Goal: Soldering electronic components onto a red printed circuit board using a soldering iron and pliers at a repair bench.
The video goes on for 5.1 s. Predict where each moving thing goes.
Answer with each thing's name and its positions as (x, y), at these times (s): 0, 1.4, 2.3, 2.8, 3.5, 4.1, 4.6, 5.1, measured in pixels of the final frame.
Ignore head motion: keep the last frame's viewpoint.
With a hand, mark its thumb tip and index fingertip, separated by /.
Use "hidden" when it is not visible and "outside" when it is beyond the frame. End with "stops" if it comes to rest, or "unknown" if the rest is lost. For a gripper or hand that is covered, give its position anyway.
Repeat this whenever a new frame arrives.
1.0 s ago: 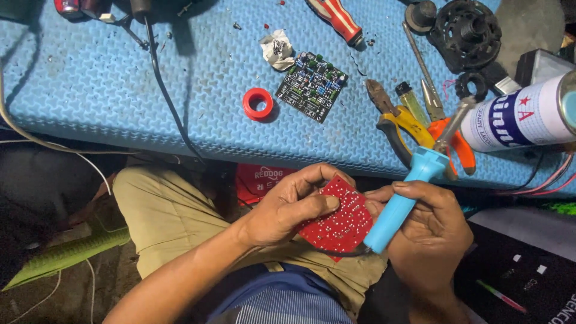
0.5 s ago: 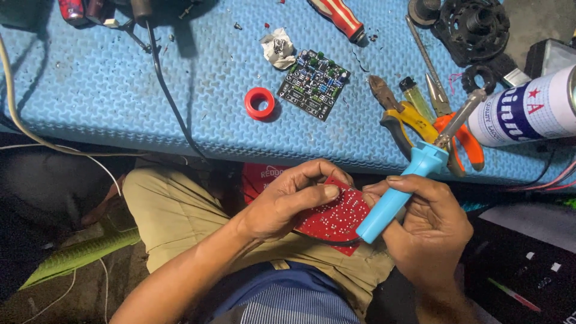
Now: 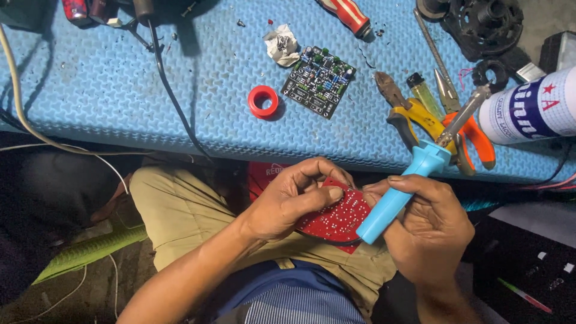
red printed circuit board: (337, 216) (209, 214) (152, 230) (190, 213) (313, 170) (369, 69) (370, 55) (370, 52)
light blue soldering iron: (414, 176) (362, 173) outside outside outside stops
left hand: (340, 192)/(344, 188) (181, 209)/(180, 195) (126, 228)/(127, 216) (160, 205)/(173, 193) (288, 168)/(290, 155) (333, 84)/(328, 73) (327, 73)/(325, 63) (327, 74)/(326, 59)
right hand: (364, 204)/(394, 187) (337, 200)/(335, 180) outside outside (319, 171)/(337, 128) (368, 67)/(398, 11) (336, 71)/(355, 49) (336, 71)/(354, 50)

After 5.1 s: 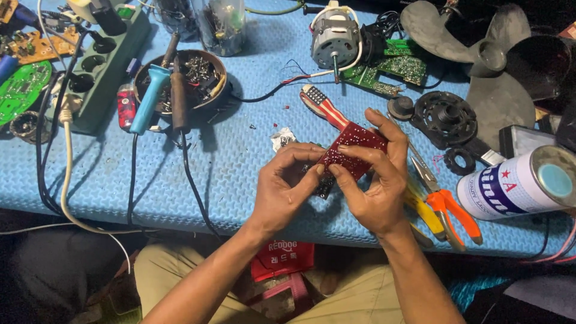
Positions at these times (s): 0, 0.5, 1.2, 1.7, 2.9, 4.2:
red printed circuit board: (355, 151) (354, 151) (353, 153) (355, 159) (360, 169) (359, 163)
left hand: (322, 166)/(321, 156) (326, 170)/(325, 156) (322, 169)/(322, 156) (321, 168)/(323, 164) (326, 177)/(323, 175) (326, 176)/(325, 178)
right hand: (329, 165)/(341, 151) (329, 161)/(339, 150) (332, 162)/(338, 156) (331, 171)/(342, 164) (351, 170)/(372, 150) (356, 167)/(378, 129)

